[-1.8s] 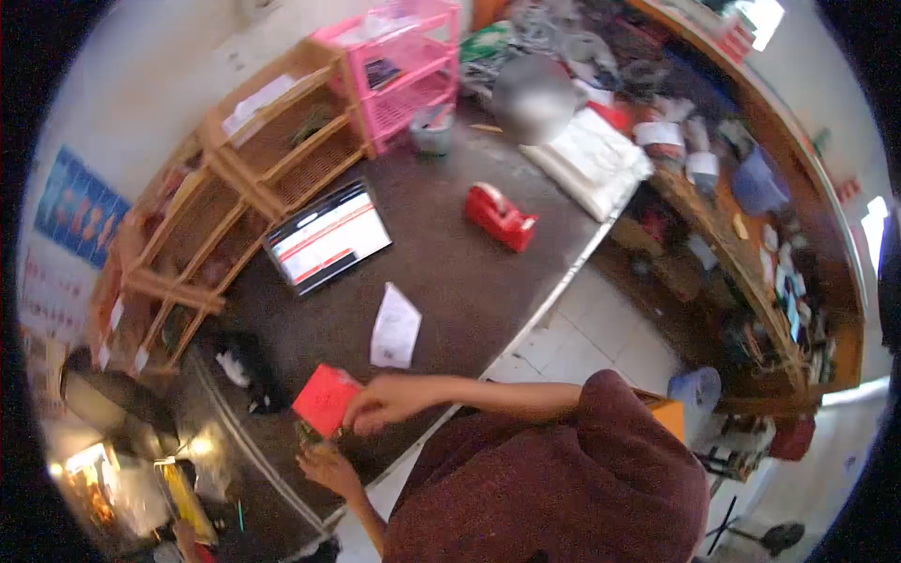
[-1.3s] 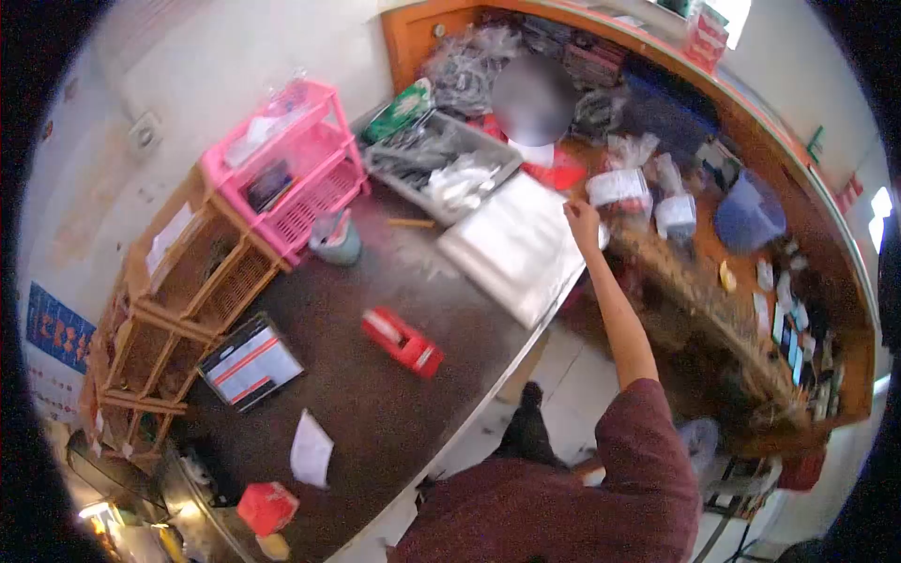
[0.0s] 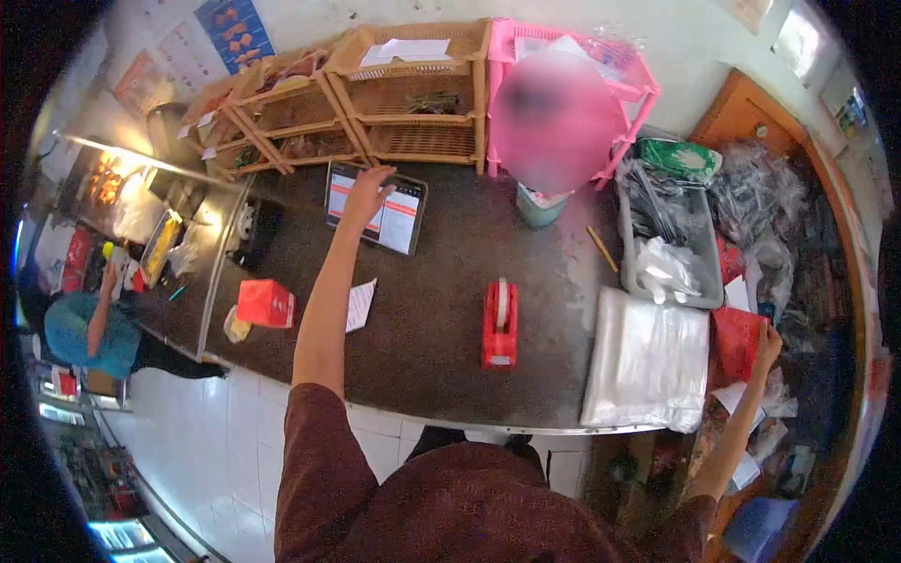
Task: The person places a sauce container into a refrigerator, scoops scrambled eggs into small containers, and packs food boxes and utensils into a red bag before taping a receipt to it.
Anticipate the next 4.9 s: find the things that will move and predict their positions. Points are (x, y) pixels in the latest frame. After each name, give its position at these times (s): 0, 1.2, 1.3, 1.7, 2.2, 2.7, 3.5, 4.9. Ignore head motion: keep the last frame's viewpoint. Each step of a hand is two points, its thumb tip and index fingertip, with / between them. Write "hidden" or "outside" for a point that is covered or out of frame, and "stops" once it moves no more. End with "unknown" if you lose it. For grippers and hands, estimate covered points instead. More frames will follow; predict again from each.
red food box: (265, 303) (265, 303) (265, 303) (265, 303) (265, 303) (265, 303) (265, 303) (381, 417)
red printed tote bag: (738, 339) (504, 479) (520, 476) (428, 395) (289, 369) (310, 371) (319, 404) (336, 410)
left hand: (391, 182)/(392, 165) (444, 338)/(443, 295) (419, 344)/(421, 310) (321, 325)/(333, 311) (254, 346)/(273, 343) (302, 376)/(292, 327) (308, 377)/(311, 363) (342, 336)/(350, 333)
right hand: (764, 316)/(762, 331) (569, 474)/(541, 468) (549, 439)/(536, 433) (533, 422)/(544, 416) (327, 418)/(353, 366) (338, 377)/(340, 366) (212, 333)/(212, 282) (306, 438)/(392, 401)

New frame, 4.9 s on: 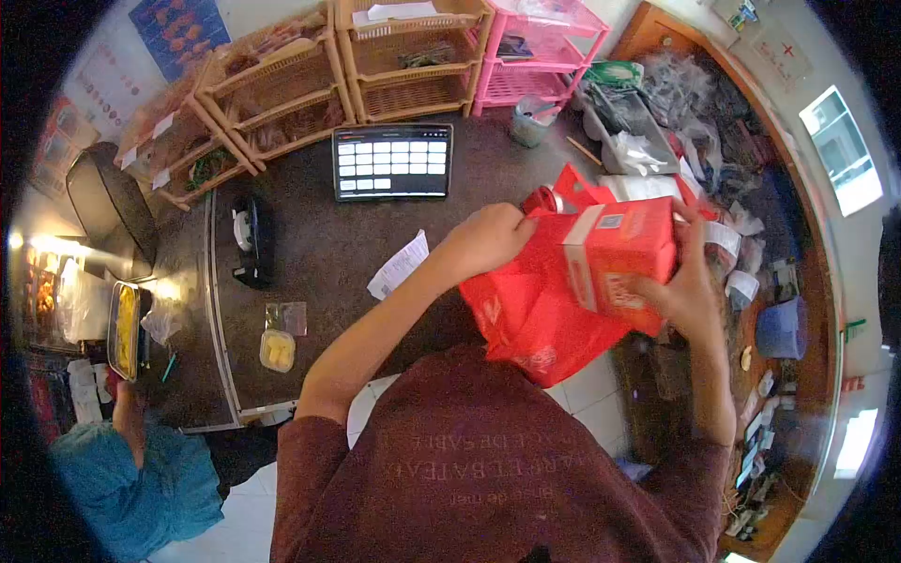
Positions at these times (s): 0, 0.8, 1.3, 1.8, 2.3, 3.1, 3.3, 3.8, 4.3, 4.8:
red food box: (619, 256) (578, 274) (510, 332) (524, 345) (521, 272) hidden hidden hidden hidden hidden
red printed tote bag: (538, 310) (453, 213) (445, 266) (472, 250) (455, 320) (540, 246) (533, 224) (506, 258) (470, 252) (457, 259)
left hand: (536, 224)/(518, 232) (460, 195)/(449, 197) (478, 201)/(431, 220) (438, 191)/(416, 208) (468, 218)/(460, 204) (562, 373)/(601, 337) (492, 309)/(486, 263) (448, 314)/(404, 290) (371, 286)/(368, 276) (403, 315)/(397, 297)
right hand: (621, 281)/(669, 200) (593, 298)/(607, 198) (550, 361)/(509, 237) (532, 375)/(483, 293) (536, 317)/(569, 202) (519, 292)/(548, 233) (502, 257)/(522, 208) (450, 250)/(449, 215) (434, 268)/(434, 243) (432, 288)/(435, 271)

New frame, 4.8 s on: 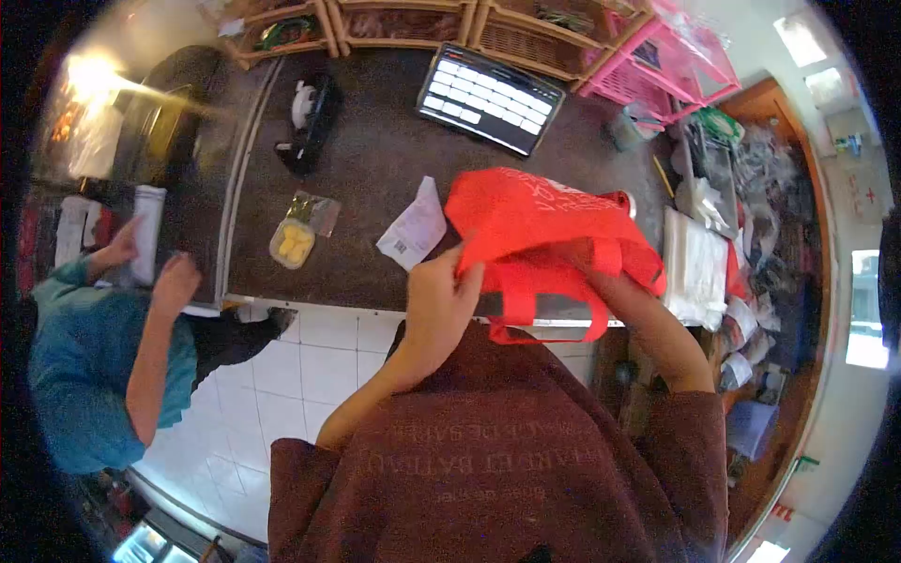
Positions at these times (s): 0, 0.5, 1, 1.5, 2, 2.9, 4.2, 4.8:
small clear container of yellow food: (291, 243) (279, 241) (319, 239) hidden hidden hidden hidden hidden
small clear sauce packet: (314, 213) (321, 231) (328, 249) hidden hidden hidden hidden hidden
red printed tote bag: (546, 228) (541, 287) (544, 235) (555, 260) (636, 206) (624, 178) (635, 193) (654, 198)
left hand: (476, 263)/(474, 241) (494, 271)/(462, 257) (514, 312)/(531, 313) (523, 303)/(509, 326) (537, 258)/(566, 238) (674, 140)/(594, 80) (641, 231)/(530, 103) (654, 256)/(637, 163)
right hand: (500, 244)/(508, 228) (244, 285)/(253, 230) (311, 275)/(304, 236) (513, 274)/(508, 254) (661, 230)/(637, 223) (688, 172)/(684, 167) (750, 147)/(744, 150) (751, 124)/(725, 120)

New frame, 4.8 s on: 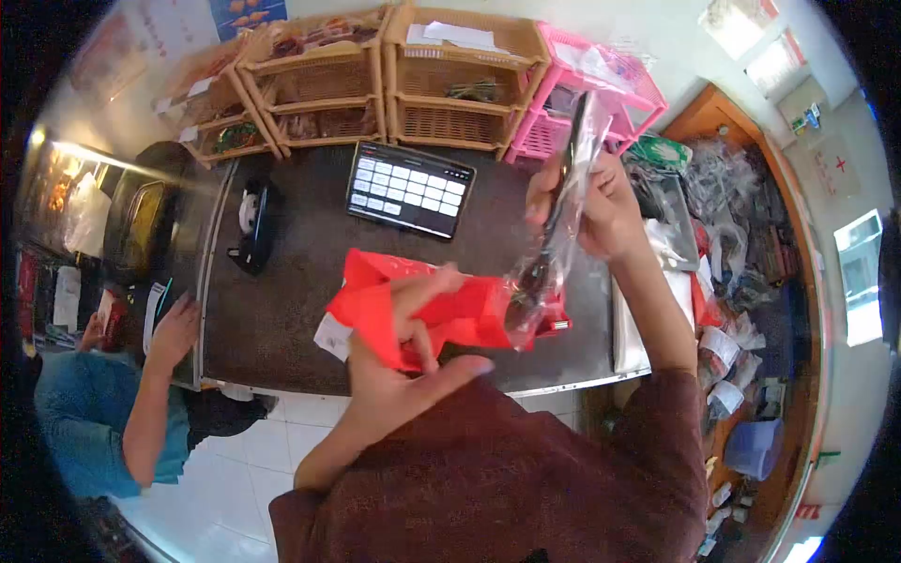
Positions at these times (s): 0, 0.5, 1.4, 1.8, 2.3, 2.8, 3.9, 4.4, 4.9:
red printed tote bag: (443, 307) (416, 304) (417, 289) (393, 301) (413, 303) (427, 314) (425, 297) (469, 277) (442, 293)
black spoon in clear wrapper: (558, 214) (563, 174) (392, 287) (392, 287) (392, 287) (392, 287) hidden hidden hidden
left hand: (452, 363)/(418, 278) (381, 354)/(352, 291) (319, 403)/(311, 373) (352, 463)/(340, 383) (264, 396)/(254, 365) (272, 391)/(256, 363) (439, 272)/(433, 249) (469, 265)/(447, 233) (404, 314)/(408, 314)
right hand: (572, 178)/(540, 186) (578, 165)/(571, 152) (525, 282)/(547, 244) (450, 328)/(446, 308) (527, 302)/(506, 271) (564, 336)/(541, 281) (491, 236)/(475, 132) (461, 245)/(453, 217) (564, 182)/(569, 180)

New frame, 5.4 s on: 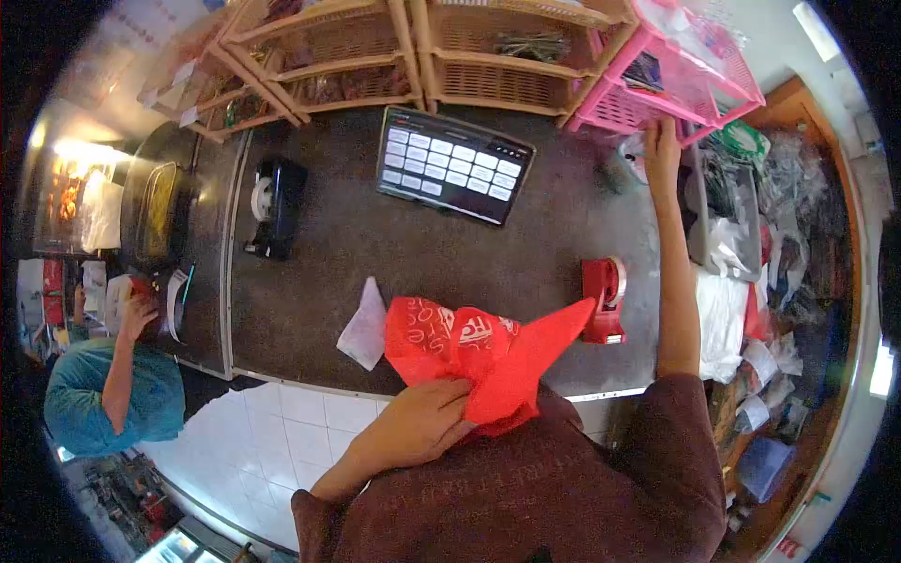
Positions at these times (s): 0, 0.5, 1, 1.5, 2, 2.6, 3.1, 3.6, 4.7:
red printed tote bag: (472, 359) (438, 353) (450, 389) (439, 437) (457, 423) (452, 414) (452, 425) (452, 434) (457, 439)
thin white zip tie: hidden hidden (457, 326) (450, 368) (431, 346) hidden hidden (439, 335) (452, 336)
left hand: (465, 426)/(467, 399) (447, 426)/(467, 408) (452, 433)/(462, 418) (436, 450)/(441, 440) (420, 401)/(418, 394) (400, 407)/(397, 400) (421, 396)/(414, 389) (429, 403)/(425, 394) (439, 407)/(435, 399)
right hand: (638, 129)/(641, 126) (498, 169)/(493, 154) (500, 340)/(495, 332) (455, 423)/(457, 417) (458, 424)/(442, 413) (433, 403)/(408, 383) (434, 391)/(427, 380) (452, 388)/(442, 376) (462, 390)/(451, 382)

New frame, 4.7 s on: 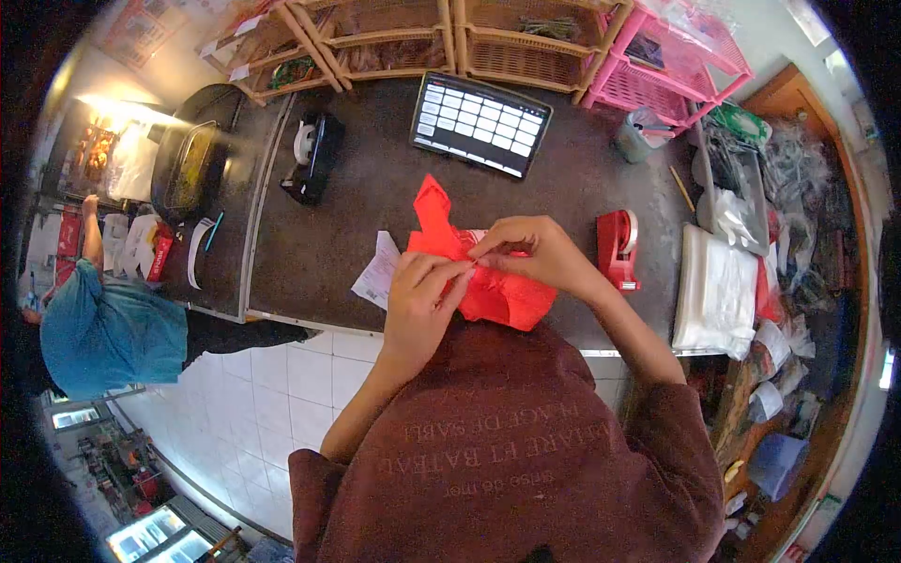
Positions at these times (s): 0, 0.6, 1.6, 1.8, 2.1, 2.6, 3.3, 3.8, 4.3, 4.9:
white paper receipt: (376, 273) (376, 273) (376, 273) (376, 273) (376, 273) (376, 273) (378, 280) (614, 389) (634, 349) (620, 339)
thin white zip tie: (474, 262) (476, 265) (496, 273) (492, 280) (494, 285) (511, 298) (466, 304) hidden hidden hidden
left hand: (466, 279)/(463, 266) (466, 277)/(463, 267) (483, 291)/(478, 275) (487, 295)/(481, 277) (491, 300)/(486, 284) (497, 312)/(495, 294) (387, 243)/(376, 218) (616, 441)/(608, 415) (647, 325)/(648, 321) (627, 323)/(626, 317)
right hand: (489, 265)/(479, 255) (484, 267)/(478, 258) (525, 275)/(521, 271) (505, 280)/(509, 266) (505, 290)/(510, 280) (522, 314)/(527, 322) (673, 310)/(665, 307) (679, 407)/(679, 377) (647, 366)/(647, 346) (643, 349)/(637, 354)

